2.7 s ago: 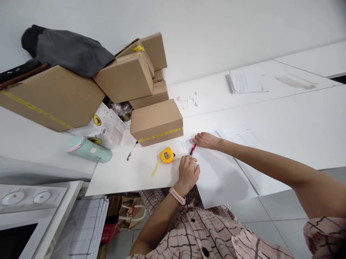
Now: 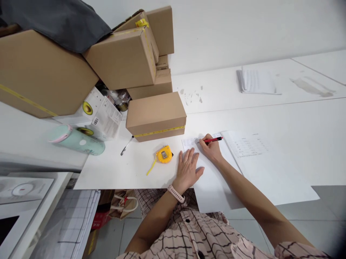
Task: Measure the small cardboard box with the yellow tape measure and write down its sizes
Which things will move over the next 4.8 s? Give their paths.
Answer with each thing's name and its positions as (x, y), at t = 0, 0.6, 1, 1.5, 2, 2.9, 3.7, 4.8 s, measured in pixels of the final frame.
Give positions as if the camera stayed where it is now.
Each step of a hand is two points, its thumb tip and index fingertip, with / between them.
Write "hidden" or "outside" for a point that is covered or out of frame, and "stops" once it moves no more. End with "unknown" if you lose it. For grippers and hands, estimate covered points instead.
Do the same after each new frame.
red and black pen: (210, 140) (211, 140) (211, 140) (212, 151) (212, 159) stops
left hand: (203, 168)/(199, 154) (203, 167)/(199, 154) (203, 167)/(199, 154) (199, 165)/(198, 156) (194, 173)/(194, 164) stops
right hand: (200, 140)/(204, 144) (201, 141)/(204, 143) (201, 141)/(204, 143) (209, 148)/(203, 143) (217, 153)/(208, 146) (211, 151)/(202, 143) stops

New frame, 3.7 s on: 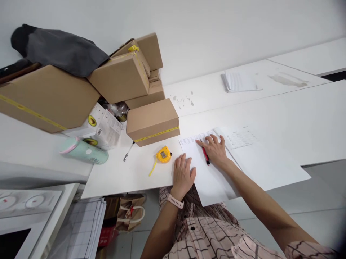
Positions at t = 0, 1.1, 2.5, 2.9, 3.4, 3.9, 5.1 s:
yellow tape measure: (164, 155) (164, 155) (166, 155) (160, 156) (125, 131) (130, 127) (144, 123)
small cardboard box with yellow tape: (153, 122) (153, 122) (153, 122) (153, 122) (153, 122) (161, 119) (184, 118)
left hand: (193, 168)/(192, 159) (192, 168)/(191, 158) (170, 158)/(166, 148) (162, 160)/(159, 148) (125, 134)/(121, 127) (128, 129)/(122, 120) (143, 121)/(139, 119)
right hand: (207, 146)/(197, 140) (207, 144)/(198, 141) (194, 145)/(186, 142) (165, 146)/(166, 152) (173, 106)/(175, 113) (179, 103)/(185, 109) (203, 100)/(206, 105)

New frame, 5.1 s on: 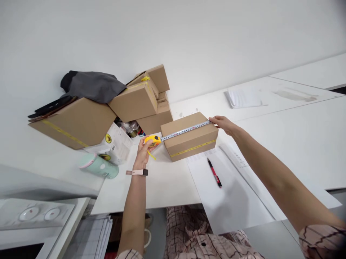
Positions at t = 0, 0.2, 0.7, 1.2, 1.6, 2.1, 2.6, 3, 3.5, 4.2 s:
yellow tape measure: (153, 140) (154, 139) (153, 140) (152, 138) (153, 138) (206, 167) (202, 156) (195, 163) (164, 155) (203, 164)
small cardboard box with yellow tape: (189, 136) (187, 136) (187, 137) (186, 137) (186, 137) (186, 137) (186, 137) (186, 137) (188, 136) (189, 129)
left hand: (152, 139)/(149, 136) (153, 139)/(151, 136) (153, 138)/(155, 137) (152, 137)/(154, 135) (155, 140)/(154, 137) (207, 162)/(206, 160) (203, 147)/(205, 151) (199, 160)/(193, 154) (166, 152)/(161, 148) (208, 163)/(201, 156)
right hand: (207, 119)/(211, 123) (205, 121)/(210, 124) (204, 122)/(211, 126) (204, 123)/(211, 127) (204, 122)/(210, 125) (184, 114)/(187, 118) (183, 116)/(186, 119) (193, 103)/(192, 109) (208, 128)/(207, 121) (200, 109)/(193, 106)

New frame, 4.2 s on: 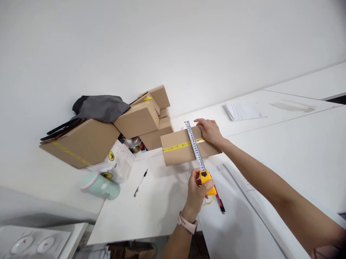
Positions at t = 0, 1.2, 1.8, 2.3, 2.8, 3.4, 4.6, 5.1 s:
yellow tape measure: (207, 183) (204, 202) (206, 218) (191, 195) (173, 187) (178, 187) stops
red and black pen: (218, 198) (218, 198) (218, 198) (218, 198) (212, 181) (211, 168) stops
left hand: (212, 181)/(205, 173) (213, 211)/(204, 191) (217, 236)/(207, 204) (199, 205)/(182, 175) (194, 196)/(189, 177) (226, 212)/(213, 188) (226, 211)/(213, 187) unknown
right hand: (200, 125)/(193, 122) (192, 138)/(192, 129) (220, 140)/(211, 142) (209, 181)/(214, 181) (213, 184)/(209, 181) (202, 168)/(207, 171) (205, 170)/(212, 174) (205, 170)/(212, 174)

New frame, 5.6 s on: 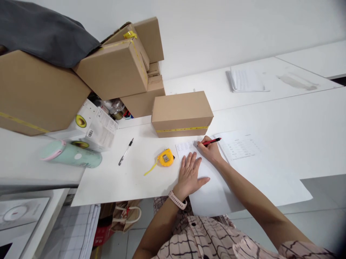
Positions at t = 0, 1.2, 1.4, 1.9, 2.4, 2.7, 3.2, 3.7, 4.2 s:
yellow tape measure: (166, 158) (166, 158) (166, 158) (172, 157) (158, 125) (146, 111) (148, 119) (146, 119) (139, 126)
red and black pen: (209, 142) (209, 142) (213, 147) (212, 168) stops
small cardboard box with yellow tape: (182, 114) (182, 114) (182, 114) (182, 114) (182, 114) (182, 114) (187, 122) (188, 123) (186, 127)
left hand: (210, 179)/(201, 159) (209, 178)/(201, 158) (204, 175)/(200, 162) (178, 162)/(172, 150) (159, 125)/(154, 116) (146, 104)/(141, 104) (147, 111)/(142, 112) (146, 111)/(142, 113) (137, 117)/(137, 119)
right hand: (197, 142)/(203, 146) (199, 140)/(204, 145) (203, 143)/(204, 145) (199, 151)/(192, 149) (215, 110)/(214, 119) (212, 94)/(212, 101) (210, 98)/(214, 106) (207, 102)/(211, 106) (205, 102)/(210, 110)

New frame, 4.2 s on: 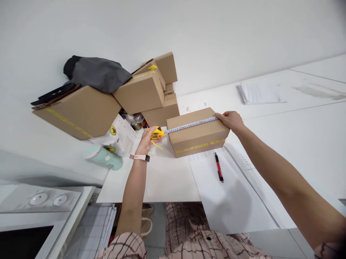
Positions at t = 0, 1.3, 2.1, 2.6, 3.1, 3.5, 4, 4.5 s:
yellow tape measure: (157, 134) (159, 133) (218, 161) (220, 161) (173, 163) (170, 145) (205, 165) (209, 167)
small cardboard box with yellow tape: (198, 132) (198, 132) (198, 132) (198, 132) (198, 132) (201, 129) (197, 119) (196, 119)
left hand: (156, 127)/(156, 128) (160, 127)/(160, 129) (221, 149)/(221, 155) (223, 146)/(222, 153) (178, 161)/(171, 154) (172, 143)/(169, 139) (211, 162)/(206, 157) (215, 163)/(210, 158)
right hand: (215, 114)/(221, 121) (213, 114)/(218, 119) (194, 107)/(192, 110) (194, 111)/(191, 113) (233, 115)/(226, 115) (217, 109)/(219, 108) (211, 100)/(204, 98) (206, 105)/(196, 100)

